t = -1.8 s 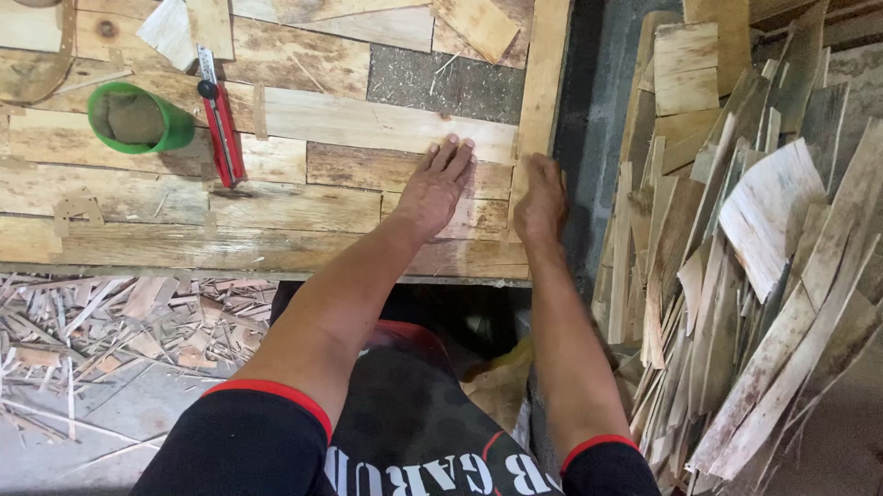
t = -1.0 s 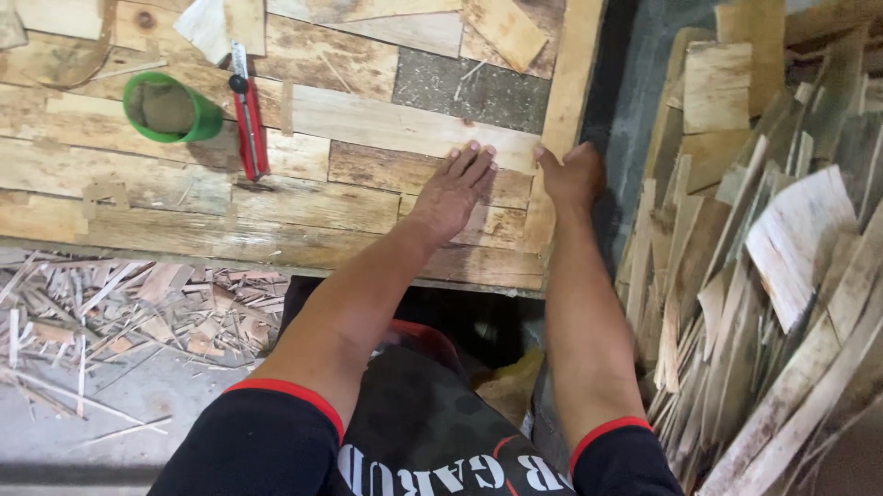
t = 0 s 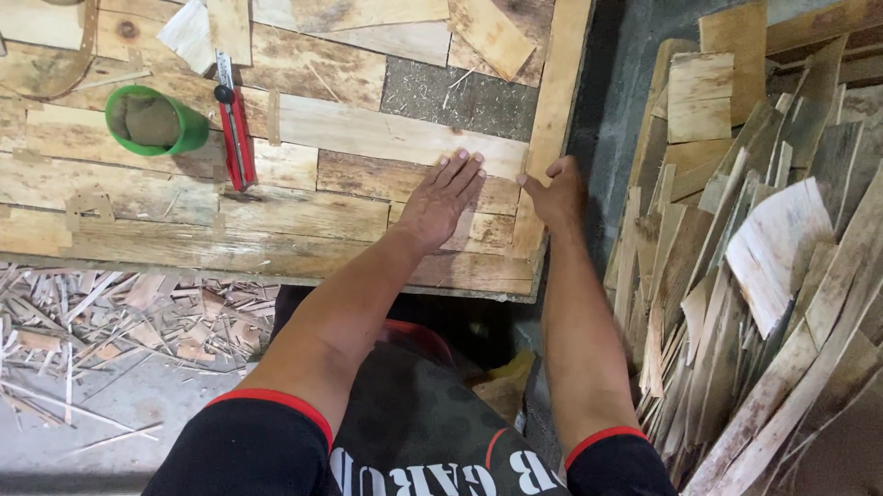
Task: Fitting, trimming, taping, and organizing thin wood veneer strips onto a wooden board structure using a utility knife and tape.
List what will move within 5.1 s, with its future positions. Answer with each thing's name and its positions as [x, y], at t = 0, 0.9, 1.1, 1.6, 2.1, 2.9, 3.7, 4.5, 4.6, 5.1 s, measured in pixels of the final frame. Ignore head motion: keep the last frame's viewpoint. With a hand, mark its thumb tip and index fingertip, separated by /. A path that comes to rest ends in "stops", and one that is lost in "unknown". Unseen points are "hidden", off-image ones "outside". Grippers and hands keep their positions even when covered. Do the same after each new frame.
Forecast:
red utility knife: [233, 124] [233, 124] [233, 124] [233, 124] [233, 124] [207, 118] [78, 129] outside outside outside
small piece of brown tape: hidden hidden hidden hidden hidden hidden [56, 118] [38, 129] [39, 129] [43, 114]
left hand: [458, 199]/[484, 169] [454, 192]/[481, 160] [446, 189]/[481, 158] [429, 216]/[437, 170] [203, 246]/[200, 243] [39, 116]/[42, 117] [41, 114]/[50, 82] [26, 129]/[32, 89] [31, 129]/[38, 92] [64, 137]/[50, 104]
right hand: [519, 178]/[551, 174] [533, 185]/[544, 180] [528, 201]/[536, 196] [527, 236]/[535, 228] [402, 225]/[406, 219] [232, 167]/[246, 137] [156, 158]/[156, 141] [111, 149]/[85, 131] [104, 150]/[84, 136] [124, 168]/[108, 147]

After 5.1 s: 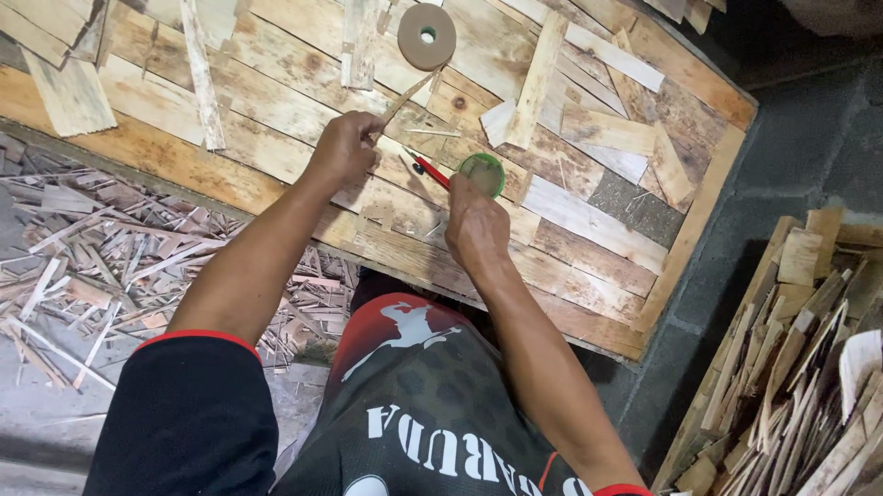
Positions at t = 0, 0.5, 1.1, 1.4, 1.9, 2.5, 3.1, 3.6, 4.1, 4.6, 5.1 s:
red utility knife: [430, 169] [446, 175] [453, 213] [454, 203] [467, 214] stops
small piece of brown tape: [374, 135] [373, 136] [383, 159] [417, 179] [475, 195] [492, 186] [488, 191] [495, 188] [487, 182] [481, 183] [485, 223]
left hand: [378, 156]/[383, 131] [377, 150]/[373, 118] [392, 157]/[388, 153] [419, 178]/[413, 165] [476, 182]/[471, 170] [494, 182]/[469, 161] [486, 175]/[469, 160] [488, 171]/[483, 147] [477, 168]/[471, 133] [473, 163]/[474, 143] [481, 202]/[473, 175]
right hand: [462, 207]/[458, 189] [477, 213]/[472, 187] [470, 237]/[474, 229] [471, 228]/[474, 220] [477, 196]/[477, 193] [500, 188]/[516, 186] [498, 200]/[514, 198] [500, 194]/[513, 192] [499, 208]/[499, 178] [477, 215]/[494, 181] [499, 219]/[503, 206]

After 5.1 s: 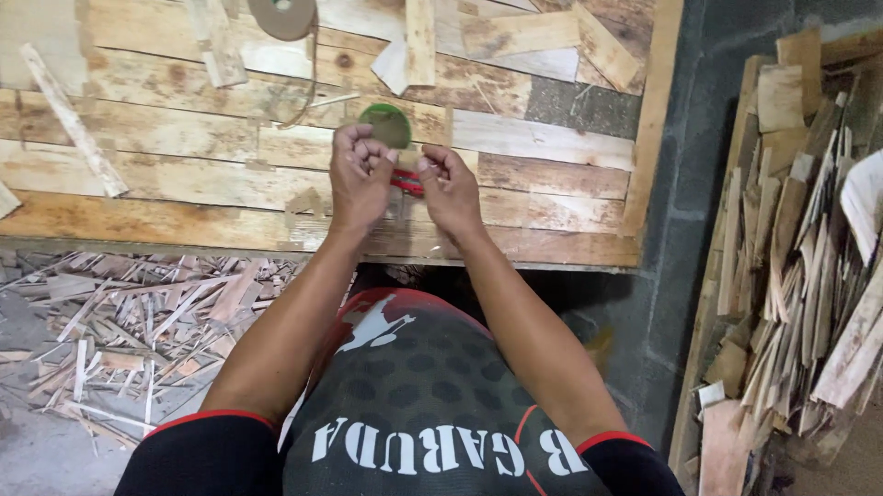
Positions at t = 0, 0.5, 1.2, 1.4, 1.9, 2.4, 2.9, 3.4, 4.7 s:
small piece of brown tape: [406, 174] [513, 209] [632, 225] [642, 220] [647, 209] [646, 209] [638, 211] [642, 210] [649, 199]
left hand: [391, 153]/[371, 128] [508, 200]/[500, 179] [554, 243]/[569, 217] [572, 222]/[585, 196] [624, 207]/[636, 169] [626, 204]/[630, 164] [632, 207]/[632, 161] [612, 192]/[632, 163] [600, 181]/[618, 166]
right hand: [418, 164]/[423, 150] [523, 203]/[519, 207] [637, 216]/[636, 216] [653, 213]/[648, 213] [655, 205]/[652, 202] [653, 206]/[649, 200] [647, 207]/[646, 198] [648, 207]/[647, 200] [644, 203]/[659, 188]

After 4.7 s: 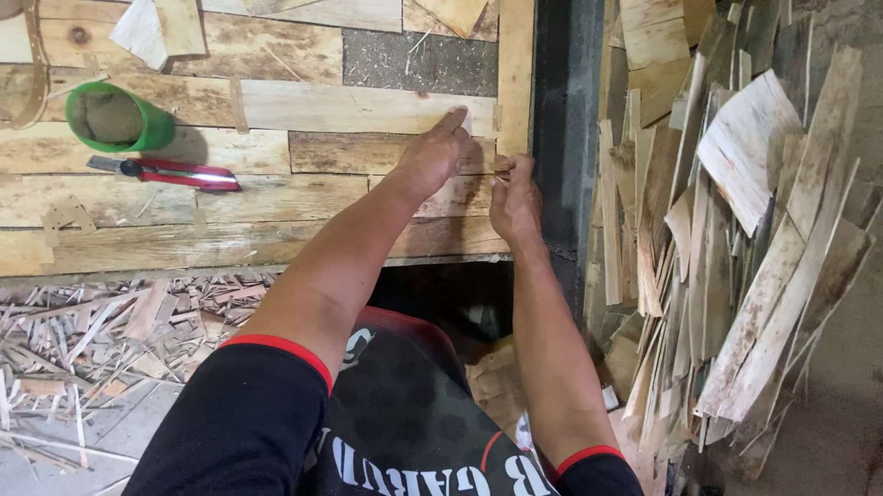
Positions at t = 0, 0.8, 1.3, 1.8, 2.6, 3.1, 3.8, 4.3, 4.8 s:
red utility knife: [167, 172] [167, 172] [156, 180] [157, 183] [418, 289] [532, 192] [526, 171] [525, 130] [510, 109]
small piece of brown tape: [501, 175] hidden hidden hidden hidden hidden [556, 172] hidden hidden
left hand: [441, 160]/[463, 137] [460, 156]/[467, 133] [448, 159]/[455, 130] [440, 160]/[453, 131] [445, 158]/[465, 139] [448, 155]/[462, 136] [434, 155]/[463, 136] [440, 164]/[467, 138] [440, 172]/[464, 142]
right hand: [497, 180]/[509, 160] [330, 230]/[323, 197] [212, 205]/[206, 163] [215, 199]/[187, 165] [448, 301]/[447, 281] [573, 220]/[579, 199] [565, 196]/[567, 177] [580, 113]/[572, 96] [546, 80]/[543, 54]

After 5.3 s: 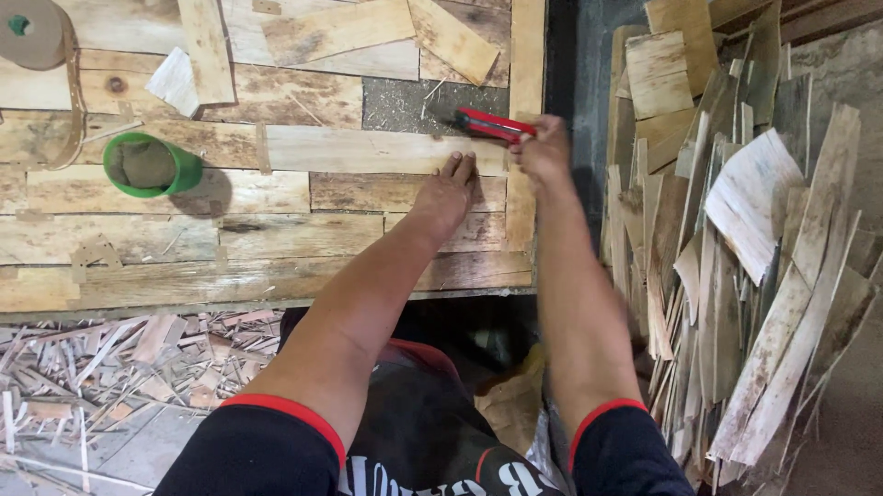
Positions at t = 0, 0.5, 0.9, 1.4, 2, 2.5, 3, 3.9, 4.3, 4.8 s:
red utility knife: [490, 125] [460, 119] stops
small piece of brown tape: hidden [537, 119] [511, 181] [504, 167] stops
left hand: [441, 206]/[476, 170] [439, 210]/[460, 178] [446, 200]/[471, 161] stops
right hand: [523, 140]/[531, 120] [533, 135]/[538, 123] [517, 184]/[513, 179] [506, 171]/[507, 166] [501, 178]/[507, 170] [499, 177]/[515, 146] [498, 182]/[531, 136] [499, 156]/[528, 150] [497, 182]/[533, 141] [496, 166]/[532, 151]

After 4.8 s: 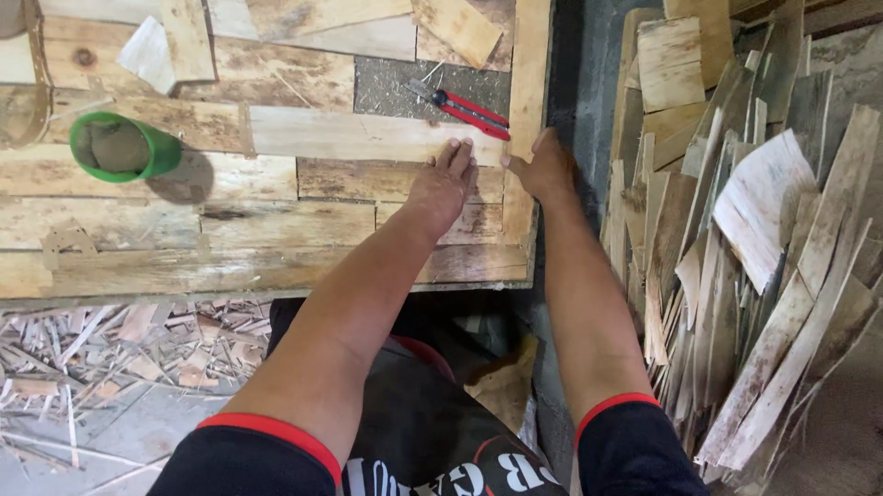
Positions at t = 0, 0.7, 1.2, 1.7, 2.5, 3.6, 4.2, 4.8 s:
small piece of brown tape: hidden hidden hidden hidden [88, 273] [89, 253] [116, 221] [106, 189]
left hand: [449, 196]/[475, 159] [451, 189]/[469, 159] [429, 212]/[448, 187] [238, 337]/[237, 332] [88, 273]/[65, 254] [46, 267]/[49, 262] [73, 225]/[74, 211] [90, 190]/[52, 169]
right hand: [501, 162]/[538, 148] [514, 224]/[536, 204] [471, 315]/[484, 299] [410, 295]/[410, 290] [249, 287]/[250, 271] [116, 232]/[120, 234] [130, 210]/[141, 205] [126, 192]/[141, 170]

